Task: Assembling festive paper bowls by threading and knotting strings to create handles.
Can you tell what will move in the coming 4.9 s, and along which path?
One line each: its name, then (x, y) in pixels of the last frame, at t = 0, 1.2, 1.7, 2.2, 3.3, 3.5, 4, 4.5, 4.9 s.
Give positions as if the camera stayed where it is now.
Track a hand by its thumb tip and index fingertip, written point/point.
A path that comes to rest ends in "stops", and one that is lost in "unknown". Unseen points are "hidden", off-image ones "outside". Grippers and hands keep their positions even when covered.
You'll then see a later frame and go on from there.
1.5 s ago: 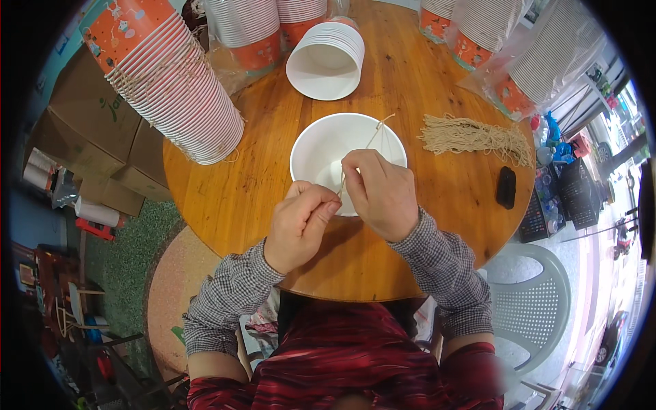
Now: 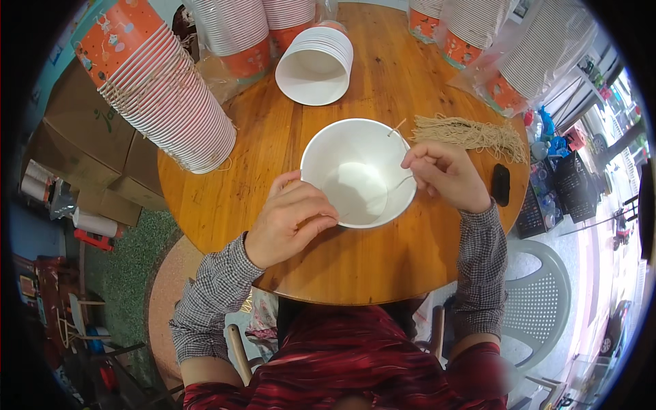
orange Halloween paper bucket: (358, 173) (344, 162) (333, 157) (282, 83) (113, 29) (117, 35) (120, 30) (106, 18) (97, 27)
piece of twine: (400, 182) (346, 213) (329, 206) (275, 130) hidden hidden hidden hidden hidden
left hand: (331, 220)/(331, 215) (297, 197)/(297, 194) (303, 225)/(299, 205) (249, 135)/(243, 126) (100, 74)/(107, 71) (66, 96)/(67, 92) unknown
right hand: (412, 168)/(409, 170) (385, 230)/(374, 211) (367, 234)/(357, 211) (369, 214)/(362, 199) (365, 219)/(359, 207) (363, 206)/(356, 196) (345, 203)/(340, 200) stops

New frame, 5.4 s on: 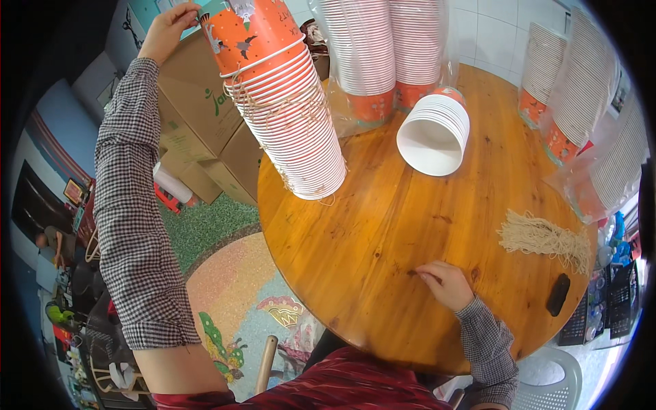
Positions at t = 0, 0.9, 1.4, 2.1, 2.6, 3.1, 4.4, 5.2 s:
orange Halloween paper bucket: (430, 147) (430, 147) (430, 147) (430, 147) (430, 147) (430, 147) (430, 147) (415, 184)
short stack of nested paper buckets: (437, 125) (437, 125) (437, 125) (437, 125) (437, 125) (437, 125) (437, 125) (431, 148)
left hand: (189, 16)/(196, 9) (195, 21)/(201, 14) (197, 22)/(202, 16) (260, 161)/(261, 155) (376, 211)/(382, 207) (431, 232)/(434, 229) (412, 179)/(401, 158) (390, 192)/(390, 194)
right hand: (426, 276)/(423, 270) (426, 275)/(423, 269) (426, 276)/(423, 270) (423, 274)/(420, 270) (495, 233)/(496, 228) (523, 225)/(524, 223) (531, 232)/(534, 233) (412, 261)/(409, 260)

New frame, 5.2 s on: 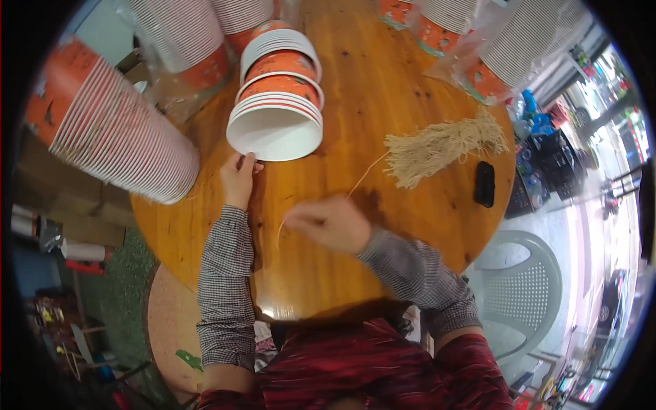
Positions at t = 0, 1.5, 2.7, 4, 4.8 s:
orange Halloween paper bucket: (275, 132) (289, 134) (278, 160) (241, 203) (283, 171)
piece of twine: (354, 190) (329, 134) (352, 152) (358, 189) (352, 183)
left hand: (253, 153)/(255, 153) (250, 143)/(243, 144) (245, 190)/(238, 176) (248, 252)/(240, 231) (292, 221)/(291, 209)
right hand: (295, 220)/(293, 219) (341, 139)/(339, 134) (369, 151)/(362, 154) (311, 227)/(307, 226) (310, 226)/(310, 225)

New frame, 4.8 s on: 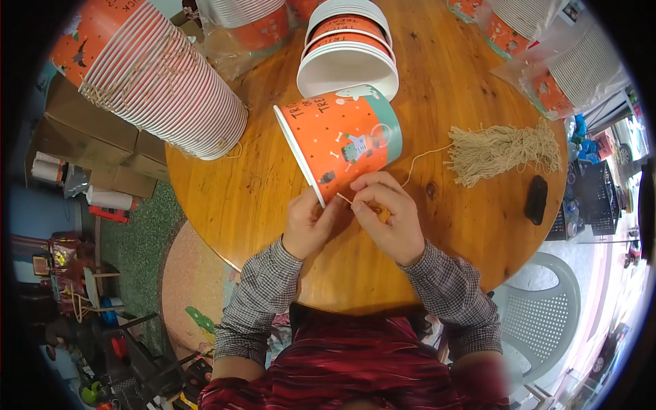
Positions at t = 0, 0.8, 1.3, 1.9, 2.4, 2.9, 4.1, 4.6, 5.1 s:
orange Halloween paper bucket: (338, 141) (341, 144) (342, 144) (341, 142) (345, 140) (334, 145) (313, 142) (307, 146) (320, 145)
piece of twine: (412, 168) (411, 170) (411, 170) (412, 171) (410, 171) (410, 174) (409, 172) (406, 167) (421, 179)
left hand: (339, 197)/(340, 184) (350, 203)/(348, 187) (357, 206)/(351, 182) (340, 211)/(343, 186) (346, 206)/(350, 189) (345, 205)/(352, 193) (342, 193)/(346, 192) (348, 226)/(347, 220) (356, 209)/(365, 187)
right hand: (359, 206)/(359, 205) (362, 208)/(364, 204) (364, 206)/(365, 204) (368, 198)/(365, 204) (366, 196)/(365, 203) (363, 200)/(363, 205) (349, 205)/(360, 194) (357, 202)/(354, 183) (384, 191)/(375, 187)

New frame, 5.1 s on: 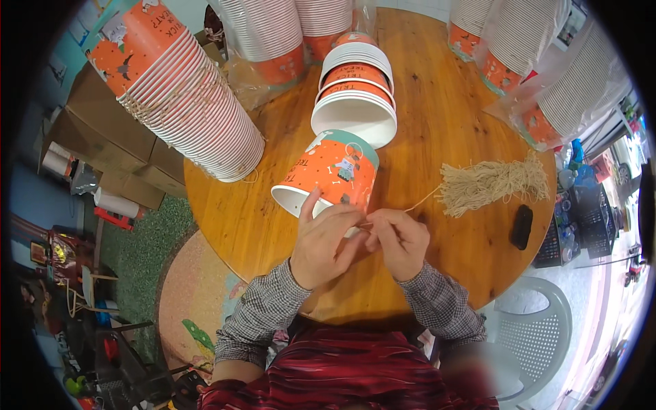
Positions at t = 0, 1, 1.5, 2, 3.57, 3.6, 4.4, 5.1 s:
orange Halloween paper bucket: (328, 179) (293, 197) (311, 199) stops
piece of twine: (408, 209) (368, 217) (381, 194) (376, 209) (367, 201) (367, 201) (371, 206) (370, 209)
left hand: (355, 233)/(363, 215) (344, 174)/(350, 180) (363, 196)/(368, 205) (375, 200)/(375, 214) (363, 197)/(366, 192) (362, 197)/(365, 192) (361, 208)/(367, 200) (362, 208)/(375, 189)
right hand: (377, 218)/(370, 215) (411, 221)/(408, 210) (401, 179)/(399, 170) (384, 224)/(383, 213) (373, 204)/(370, 198) (372, 205)/(369, 200) (381, 212)/(381, 206) (374, 209)/(377, 202)

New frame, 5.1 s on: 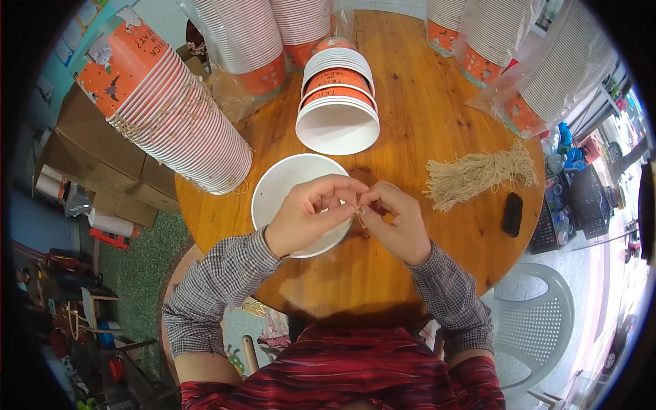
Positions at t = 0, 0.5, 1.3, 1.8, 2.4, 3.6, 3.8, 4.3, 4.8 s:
orange Halloween paper bucket: (302, 204) (302, 204) (302, 204) (302, 204) (302, 204) (305, 213) (297, 225) (247, 231) (323, 240)
piece of twine: (359, 211) (359, 206) (353, 200) (359, 205) (359, 200) (432, 217) (428, 229) (427, 260) (391, 224)
left hand: (351, 210)/(362, 191) (349, 199)/(357, 181) (336, 192)/(346, 184) (346, 206)/(350, 199) (341, 206)/(343, 190) (363, 236)/(365, 236) (358, 256)/(360, 254) (325, 276)/(341, 238) (293, 245)/(304, 241)
right hand: (363, 210)/(366, 203) (368, 205)/(369, 193) (368, 204)/(367, 203) (368, 208)/(370, 205) (385, 198)/(384, 198) (505, 182)/(515, 166) (505, 190)/(510, 173) (581, 194)/(584, 187) (515, 167)/(507, 150)

